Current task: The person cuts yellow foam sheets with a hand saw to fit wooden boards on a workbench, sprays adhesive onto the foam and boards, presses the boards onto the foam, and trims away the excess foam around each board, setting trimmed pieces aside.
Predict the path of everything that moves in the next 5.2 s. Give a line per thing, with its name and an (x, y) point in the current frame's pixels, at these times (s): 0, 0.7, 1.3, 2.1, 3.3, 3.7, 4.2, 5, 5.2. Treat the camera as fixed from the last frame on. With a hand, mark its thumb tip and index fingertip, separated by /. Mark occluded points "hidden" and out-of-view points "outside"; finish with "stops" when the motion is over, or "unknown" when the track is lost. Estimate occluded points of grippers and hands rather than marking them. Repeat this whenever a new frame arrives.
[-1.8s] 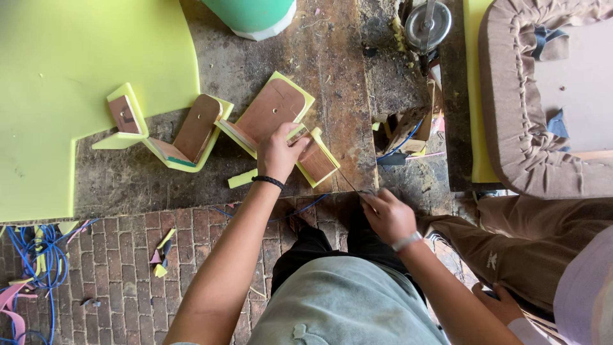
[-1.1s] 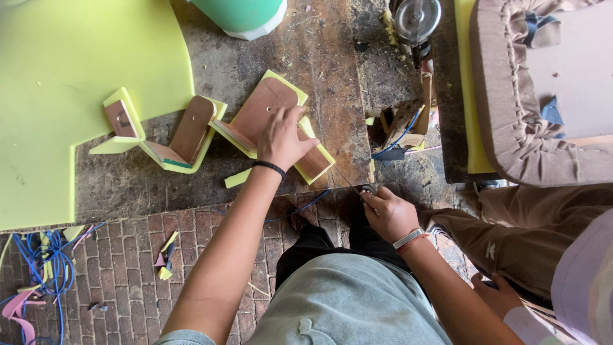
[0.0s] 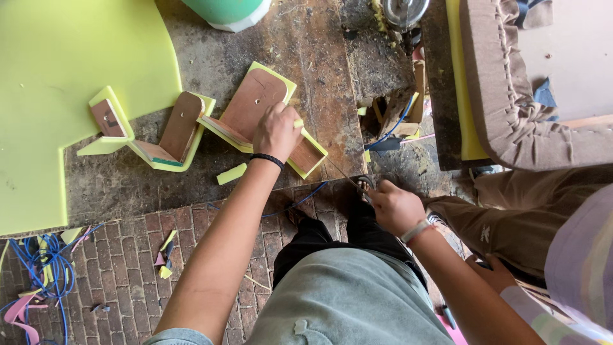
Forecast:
long metal saw blade: (343, 172) (344, 174) (372, 141) (368, 121) (352, 139) (350, 155) (341, 150) (330, 146) (326, 142)
small foam-backed L-shaped wooden bracket: (305, 154) (306, 154) (293, 146) (291, 115) (325, 125) (325, 128) (331, 130) (327, 137) (329, 138)
thin yellow foam strip: (311, 140) (314, 141) (292, 146) hidden hidden hidden hidden hidden hidden
thin yellow foam strip: hidden hidden hidden hidden (335, 115) (335, 116) (343, 121) (324, 131) (324, 121)
left hand: (299, 125)/(293, 123) (302, 124)/(296, 121) (271, 117)/(271, 121) (300, 119)/(287, 122) (335, 120)/(332, 114) (334, 117)/(331, 116) (343, 121)/(338, 120) (309, 146)/(301, 145) (309, 148)/(301, 145)
right hand: (370, 196)/(363, 189) (372, 196)/(364, 189) (395, 191)/(398, 179) (395, 183)/(397, 168) (363, 190)/(360, 187) (362, 207)/(359, 205) (356, 199)/(354, 198) (348, 205)/(347, 204) (338, 194)/(337, 194)

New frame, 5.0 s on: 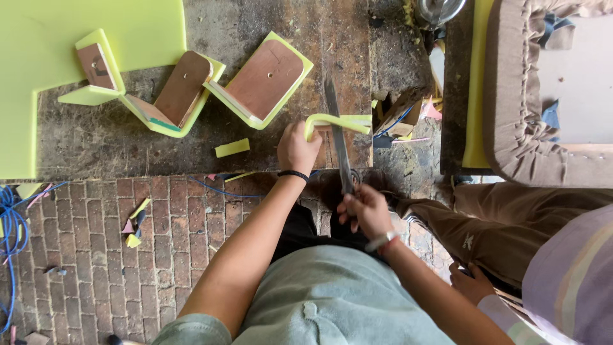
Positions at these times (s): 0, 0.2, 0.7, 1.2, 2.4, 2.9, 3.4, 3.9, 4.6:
long metal saw blade: (338, 137) (335, 132) (329, 132) (325, 160) (316, 149) (315, 157) (356, 169) (405, 160) (375, 102)
small foam-backed L-shaped wooden bracket: (335, 127) (337, 128) (339, 129) (344, 131) (341, 131) (339, 129) (335, 132) (321, 128) outside
thin yellow foam strip: (333, 121) (335, 111) (334, 107) (337, 106) (317, 103) (310, 104) (352, 96) (402, 117) hidden
left hand: (316, 133)/(308, 131) (316, 136)/(308, 131) (320, 145)/(312, 129) (321, 152)/(310, 123) (324, 152)/(316, 129) (318, 153)/(323, 145) (317, 168)/(305, 129) (297, 144)/(298, 125) (229, 77)/(194, 77)
right hand: (348, 198)/(347, 197) (339, 186)/(338, 185) (334, 192)/(332, 192) (324, 214)/(321, 212) (316, 199)/(314, 196) (317, 209)/(315, 205) (360, 233)/(357, 226) (395, 213)/(391, 208) (372, 174)/(372, 171)

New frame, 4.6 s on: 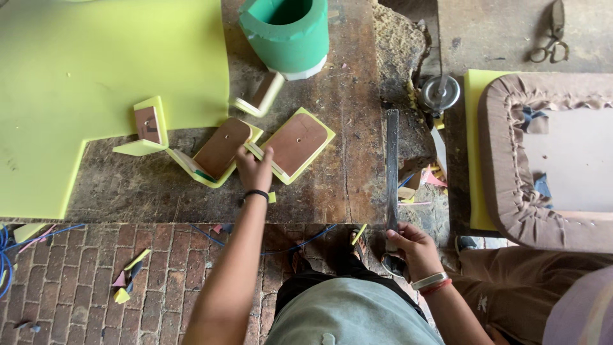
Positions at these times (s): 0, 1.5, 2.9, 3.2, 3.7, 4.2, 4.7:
long metal saw blade: (393, 171) (372, 185) (354, 146) (362, 185) (365, 206) (397, 205) (428, 180)
large foam-backed L-shaped wooden bracket: (292, 146) (316, 179) (314, 170) (315, 171) (318, 171) (323, 168) (321, 199)
left hand: (270, 145)/(239, 142) (294, 159)/(290, 145) (340, 181)/(345, 159) (343, 181)/(345, 159) (347, 184)/(347, 159) (327, 175)/(323, 156) (301, 175)/(304, 169)
right hand: (392, 233)/(391, 230) (377, 243)/(381, 234) (363, 191)/(363, 176) (367, 219)/(367, 205) (373, 246)/(372, 236) (396, 257)/(401, 240) (410, 236)/(414, 229)

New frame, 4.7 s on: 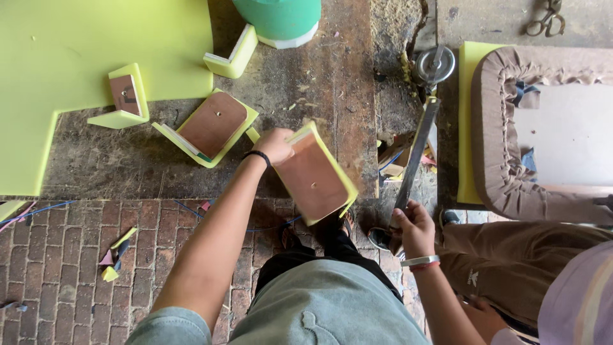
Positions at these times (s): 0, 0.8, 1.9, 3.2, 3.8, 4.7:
long metal saw blade: (417, 155) (358, 173) (316, 156) (328, 188) (341, 214) (377, 179)
large foam-backed L-shaped wooden bracket: (309, 175) (300, 184) (300, 192) (302, 192) (305, 194) (303, 185)
thin yellow foam strip: hidden hidden (321, 168) (321, 172) (322, 175) (266, 166)
left hand: (288, 150)/(292, 144) (270, 201)/(266, 176) (307, 157)/(304, 146) (313, 148)/(313, 139) (312, 149)/(316, 138) (231, 124)/(230, 122)
right hand: (397, 211)/(400, 204) (362, 231)/(366, 220) (332, 209)/(330, 193) (352, 229)/(345, 217) (362, 245)/(355, 233) (384, 235)/(384, 221)

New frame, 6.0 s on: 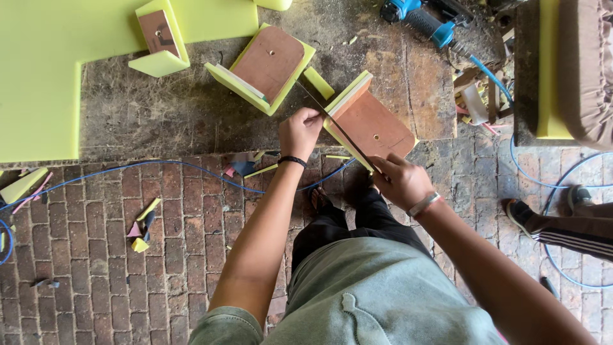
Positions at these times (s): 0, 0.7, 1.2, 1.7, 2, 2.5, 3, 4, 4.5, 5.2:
long metal saw blade: (340, 129) (363, 158) (347, 145) (364, 162) (362, 162) (423, 210) (444, 113) (407, 153) (450, 130) (387, 114)
large foam-backed L-shaped wooden bracket: (369, 127) (369, 127) (369, 127) (373, 130) (376, 130) (368, 125) (362, 110) (361, 115) (365, 114) (348, 117)
left hand: (321, 115)/(319, 114) (307, 118)/(304, 117) (328, 115)/(312, 96) (337, 121)/(329, 115) (340, 120)/(332, 117) (334, 121)/(321, 122) (336, 133)/(315, 133) (382, 124)/(378, 102) (379, 145)/(366, 87) (339, 147)/(369, 103)
right hand: (381, 178)/(373, 166) (393, 190)/(385, 179) (383, 180)/(374, 163) (399, 198)/(386, 180) (400, 194)/(382, 177) (474, 255)/(462, 231) (442, 178)/(450, 162) (412, 201)/(414, 182) (447, 188)/(453, 171) (421, 158)/(413, 144)

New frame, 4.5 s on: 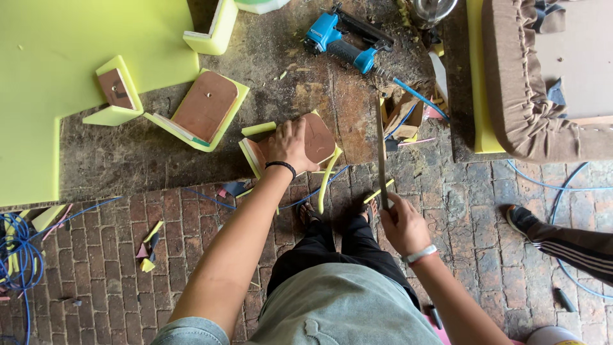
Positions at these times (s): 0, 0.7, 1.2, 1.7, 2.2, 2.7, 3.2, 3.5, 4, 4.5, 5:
long metal saw blade: (381, 153) (321, 141) (352, 155) (342, 161) (308, 185) (326, 176) (362, 154) (360, 86) (350, 60) (291, 107) (364, 192)
large foam-backed L-shaped wooden bracket: (292, 146) (278, 150) (273, 147) (273, 147) (273, 147) (273, 147) (268, 144) (250, 153) (274, 40) (276, 56) (276, 56)
foam-backed L-shaped bracket with green edge: (200, 111) (200, 111) (200, 111) (200, 111) (200, 111) (200, 111) (200, 111) (200, 111) (200, 111) (218, 108) (238, 144)
thin yellow foam strip: (327, 177) (327, 177) (318, 181) (321, 185) (327, 198) (338, 190) (338, 190) (338, 190) (338, 190) hidden hidden
left hand: (316, 172)/(300, 117) (280, 176)/(305, 132) (312, 183)/(302, 178) (317, 175)/(315, 179) (315, 190)/(307, 186) (306, 183)/(306, 180) (303, 156)/(310, 163) (276, 180)/(279, 180) (287, 74)/(288, 85) (203, 125)/(174, 121) (197, 145)/(186, 121)
right hand: (382, 211)/(388, 194) (359, 182)/(350, 169) (393, 192)/(390, 182) (385, 152)/(372, 152) (335, 159)/(323, 166) (356, 154)/(347, 161) (427, 147)/(417, 140) (420, 109)/(416, 96) (354, 139)/(348, 132) (294, 171)/(301, 162) (376, 251)/(369, 241)

